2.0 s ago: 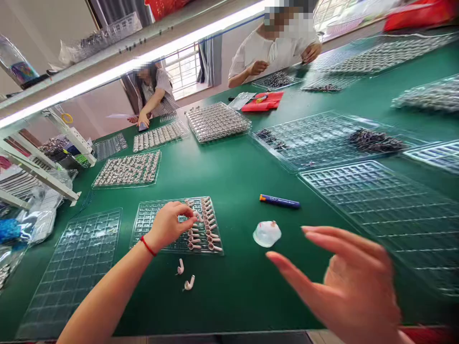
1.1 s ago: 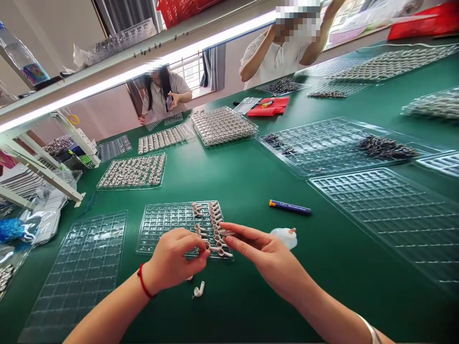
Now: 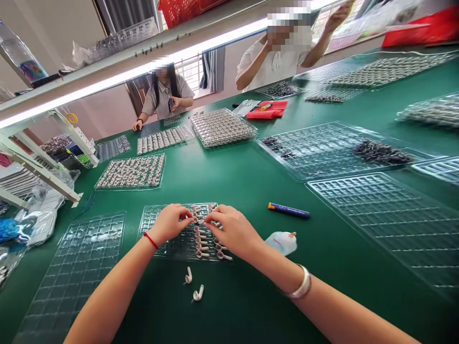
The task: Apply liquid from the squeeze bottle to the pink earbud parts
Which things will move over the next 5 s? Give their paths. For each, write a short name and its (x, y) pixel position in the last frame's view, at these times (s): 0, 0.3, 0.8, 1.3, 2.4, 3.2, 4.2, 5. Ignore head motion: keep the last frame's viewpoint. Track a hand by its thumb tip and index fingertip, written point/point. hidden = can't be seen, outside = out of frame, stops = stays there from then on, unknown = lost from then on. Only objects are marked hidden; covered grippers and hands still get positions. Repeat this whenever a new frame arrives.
left hand: (192, 220)/(192, 223) (186, 229)/(186, 232) (186, 233)/(188, 235) (196, 222)/(200, 218) (195, 218)/(195, 223) (198, 223)/(198, 225) (196, 220)/(196, 226) (188, 215)/(189, 219)
right hand: (206, 223)/(207, 223) (200, 224)/(202, 219) (201, 224)/(203, 220) (202, 225)/(205, 220) (202, 227)/(203, 221) (203, 224)/(204, 217) (202, 226)/(203, 220) (222, 214)/(215, 212)

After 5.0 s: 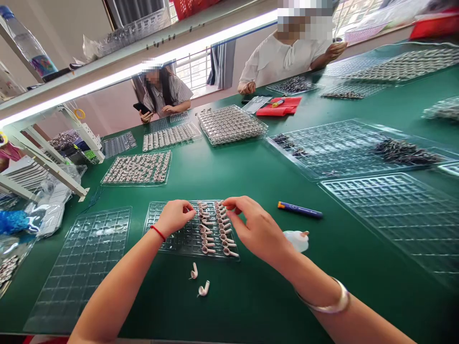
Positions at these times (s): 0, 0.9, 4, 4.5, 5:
translucent squeeze bottle: (297, 240) (297, 240) hidden hidden outside
pink earbud shell: (194, 271) (194, 271) (216, 323) outside outside
left hand: (194, 212)/(194, 216) (183, 247)/(187, 244) (216, 323)/(225, 337) outside outside
right hand: (229, 211)/(222, 209) (300, 265)/(317, 242) unknown

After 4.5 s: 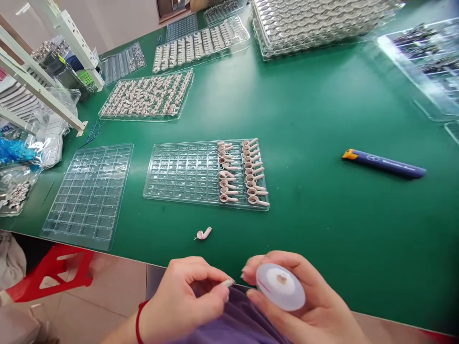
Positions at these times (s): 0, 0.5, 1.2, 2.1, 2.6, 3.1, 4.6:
translucent squeeze bottle: hidden (285, 321) (276, 277) (275, 299) hidden hidden (305, 268)
pink earbud shell: (227, 284) (241, 311) (202, 256) (203, 253) (203, 253) (214, 289) (200, 194)
left hand: (225, 288)/(235, 288) (241, 322)/(254, 322) (201, 261)/(209, 265) (201, 256)/(208, 262) (200, 257)/(208, 263) (217, 292)/(220, 296) (198, 193)/(198, 197)

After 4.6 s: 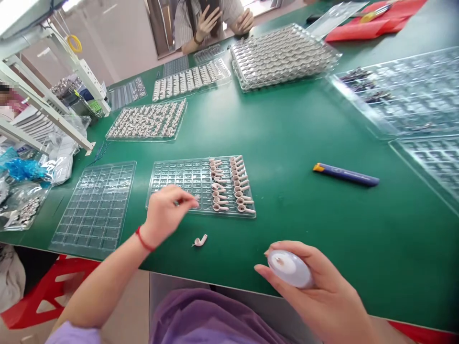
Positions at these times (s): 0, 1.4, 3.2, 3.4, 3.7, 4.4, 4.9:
translucent squeeze bottle: (289, 268) (297, 260) (263, 303) (276, 303) (271, 288) (286, 307) (284, 290)
pink earbud shell: (195, 203) (201, 161) stops
pink earbud shell: (200, 242) (200, 242) (205, 258) (205, 258) (235, 287) (248, 302) (250, 304)
left hand: (196, 204)/(196, 207) (197, 199)/(197, 200) (208, 258)/(210, 268) (208, 260)/(210, 269) (241, 291)/(242, 303) (253, 308)/(258, 317) (254, 310)/(258, 320)
right hand: (263, 265)/(273, 254) (274, 260)/(282, 243) (258, 307)/(248, 276) (259, 306)/(257, 275) (249, 289)/(254, 275) (258, 303)/(266, 291) (261, 299)/(260, 281)

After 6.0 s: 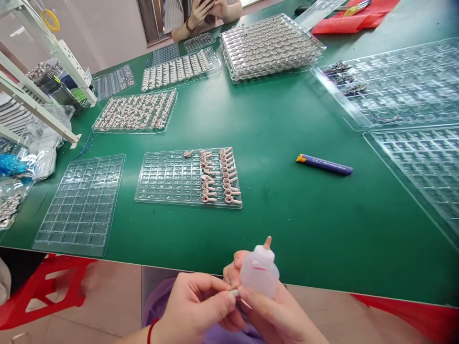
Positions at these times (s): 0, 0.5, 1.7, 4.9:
translucent squeeze bottle: (260, 272) (262, 273) (316, 237) (312, 184)
pink earbud shell: (234, 292) (237, 293) (197, 204) (189, 138)
left hand: (240, 294)/(244, 310) (238, 292)/(244, 307) (202, 208)/(197, 206) (161, 194)/(156, 173)
right hand: (240, 281)/(238, 273) (243, 281)/(236, 270) (288, 239)/(281, 229) unknown

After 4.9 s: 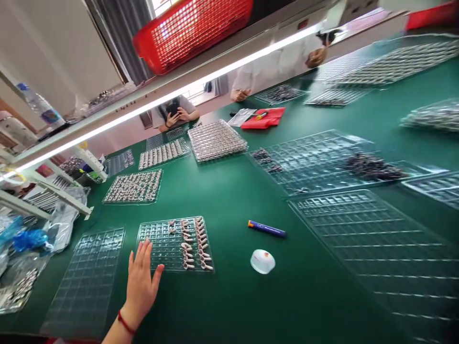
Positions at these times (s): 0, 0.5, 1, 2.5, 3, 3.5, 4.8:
clear tray of scattered earbuds: hidden outside hidden hidden (207, 331) (188, 327) (190, 289)
left hand: (161, 266)/(156, 246) (168, 249)/(165, 235) (293, 305)/(308, 304) outside (102, 329)/(122, 296) (132, 323)/(138, 305) (148, 299)/(150, 279)

